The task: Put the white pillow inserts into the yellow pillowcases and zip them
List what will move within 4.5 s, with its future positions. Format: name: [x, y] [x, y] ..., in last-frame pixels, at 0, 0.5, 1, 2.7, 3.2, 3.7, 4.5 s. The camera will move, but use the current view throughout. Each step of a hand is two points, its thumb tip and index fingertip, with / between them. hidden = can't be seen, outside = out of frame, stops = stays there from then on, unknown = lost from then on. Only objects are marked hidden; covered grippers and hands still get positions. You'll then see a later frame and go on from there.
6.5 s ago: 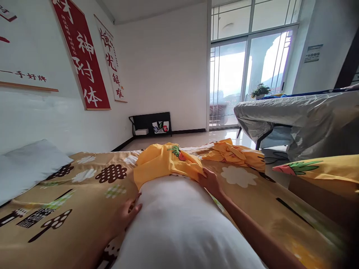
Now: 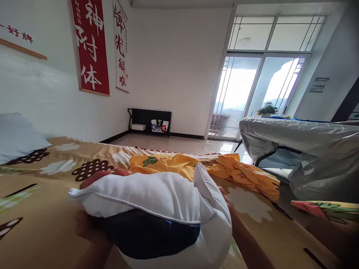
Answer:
white pillow insert with navy side panel: [160, 217] [166, 221] [173, 227] [165, 234] [165, 233] [166, 236] [159, 248]

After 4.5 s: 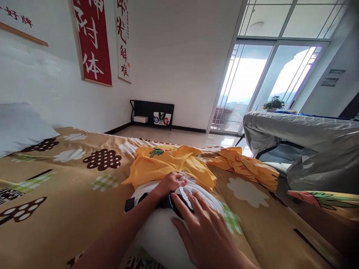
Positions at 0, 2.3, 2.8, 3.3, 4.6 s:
white pillow insert with navy side panel: [171, 223] [201, 247] [206, 259] outside [239, 235]
yellow pillowcase with pineapple print: [168, 165] hidden [177, 182] [176, 183] [173, 175]
right hand: [177, 218]/[173, 194] [208, 207]/[185, 199] unknown

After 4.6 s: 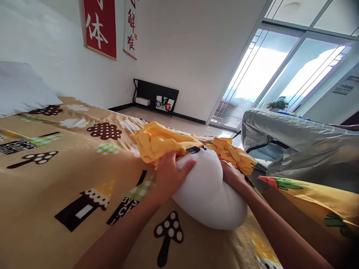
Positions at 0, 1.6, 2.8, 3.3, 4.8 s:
white pillow insert with navy side panel: [206, 188] [186, 204] [191, 191] [212, 186] [220, 182]
yellow pillowcase with pineapple print: [165, 142] [166, 150] [163, 147] [164, 146] [183, 141]
left hand: [190, 160]/[181, 157] [147, 167]/[144, 164] [164, 168]/[167, 162] [171, 160]/[174, 158] [174, 169]/[179, 163]
right hand: [211, 168]/[211, 169] [171, 180]/[177, 178] [194, 160]/[194, 161] [167, 202]/[175, 173] [199, 162]/[211, 159]

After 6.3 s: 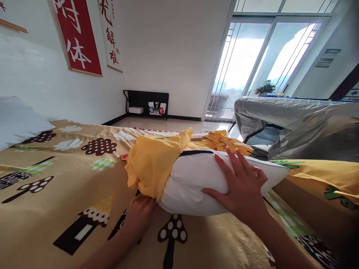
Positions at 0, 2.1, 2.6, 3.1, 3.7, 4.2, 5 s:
white pillow insert with navy side panel: [202, 182] [126, 228] [124, 229] [131, 226] [139, 222] [101, 240] [99, 219]
yellow pillowcase with pineapple print: [156, 161] [128, 150] [125, 151] [121, 152] [123, 160] [97, 156] [127, 113]
left hand: [152, 201]/[153, 208] [125, 177]/[129, 173] unknown
right hand: [204, 187]/[209, 163] outside/[97, 267] [126, 197]/[136, 195] unknown

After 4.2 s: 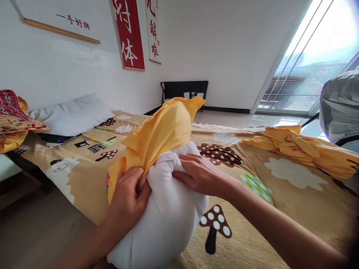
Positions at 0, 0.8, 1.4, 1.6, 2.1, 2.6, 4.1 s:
white pillow insert with navy side panel: [163, 202] [173, 184] [247, 193] [242, 188] [240, 171] [241, 162] [255, 172]
yellow pillowcase with pineapple print: [157, 136] [204, 91] [315, 135] [302, 132] [291, 139] [280, 141] [280, 150]
left hand: [150, 178]/[141, 191] [162, 136]/[157, 147] [211, 152]/[205, 159] [213, 151]/[205, 157] [211, 139]/[204, 145] [193, 168]/[193, 166] [208, 177]/[201, 177]
right hand: [173, 172]/[178, 174] [209, 117]/[207, 124] [217, 200]/[226, 168] [217, 178]/[221, 155] [209, 188]/[199, 174] [210, 167]/[201, 157] [250, 198]/[237, 172]

